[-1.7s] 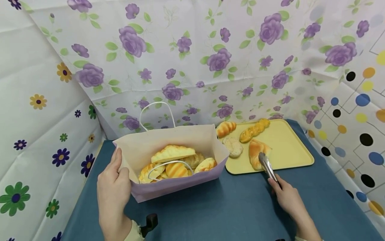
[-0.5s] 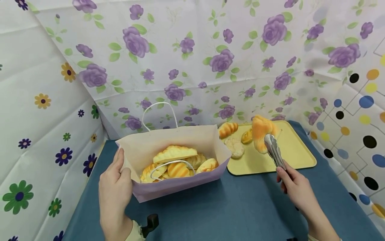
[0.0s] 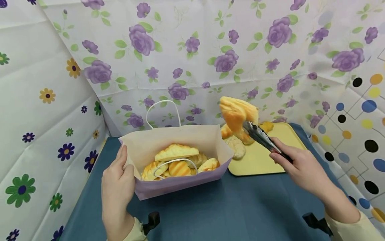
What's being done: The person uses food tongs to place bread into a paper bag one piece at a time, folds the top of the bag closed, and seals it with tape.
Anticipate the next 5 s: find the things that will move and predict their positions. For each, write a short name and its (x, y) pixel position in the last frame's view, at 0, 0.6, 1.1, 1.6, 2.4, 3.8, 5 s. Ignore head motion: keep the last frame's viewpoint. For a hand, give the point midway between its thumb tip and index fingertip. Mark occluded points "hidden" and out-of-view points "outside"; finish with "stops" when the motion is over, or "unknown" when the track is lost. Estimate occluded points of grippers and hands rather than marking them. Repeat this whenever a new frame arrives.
metal food tongs: (265, 140) (219, 146) (186, 161) (186, 149) (208, 133) (251, 130) (247, 126)
triangular golden pastry: (238, 116) (181, 144) (158, 170) (157, 173) stops
right hand: (266, 146) (223, 147) (195, 162) (188, 148) (207, 134) (246, 131) (244, 127)

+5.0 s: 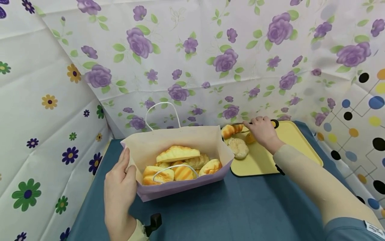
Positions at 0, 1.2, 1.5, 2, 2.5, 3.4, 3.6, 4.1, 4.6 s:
metal food tongs: (250, 125) (254, 125) (255, 122) (231, 140) (223, 157) (264, 130) (268, 132) (276, 142) (270, 143)
small striped croissant roll: (231, 131) (230, 117) (228, 113) (197, 142) (193, 164) stops
right hand: (246, 126) (254, 127) (255, 125) (232, 143) (224, 154) (265, 133) (269, 136) (274, 147) (268, 143)

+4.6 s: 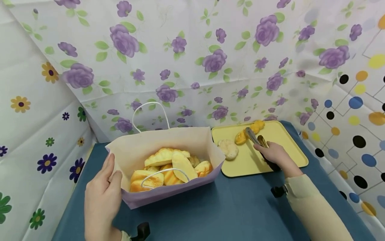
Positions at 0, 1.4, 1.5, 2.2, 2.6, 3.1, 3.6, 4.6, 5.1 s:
metal food tongs: (259, 143) (263, 140) (262, 140) (266, 142) (267, 143) (273, 144) (268, 150) (203, 164) (201, 158)
long twisted bread stick: (249, 132) (260, 137) (260, 137) (261, 139) (261, 139) (263, 137) (257, 136) (169, 161) (165, 182)
right hand: (257, 143) (257, 143) (257, 144) (266, 145) (267, 143) (271, 146) (268, 152) (205, 162) (202, 159)

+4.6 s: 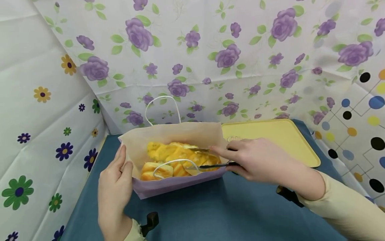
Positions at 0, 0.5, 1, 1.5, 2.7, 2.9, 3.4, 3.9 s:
metal food tongs: (214, 159) (212, 154) (244, 126) (252, 151) (249, 160) (249, 160) (255, 158) (260, 137)
long twisted bread stick: (180, 155) (175, 175) stops
pale round knotted bun: (235, 140) (235, 140) (235, 140) (235, 140) (238, 146) (238, 146) (244, 143) (232, 114)
right hand: (216, 158) (213, 155) (246, 132) (253, 154) (248, 162) (248, 163) (255, 160) (258, 142)

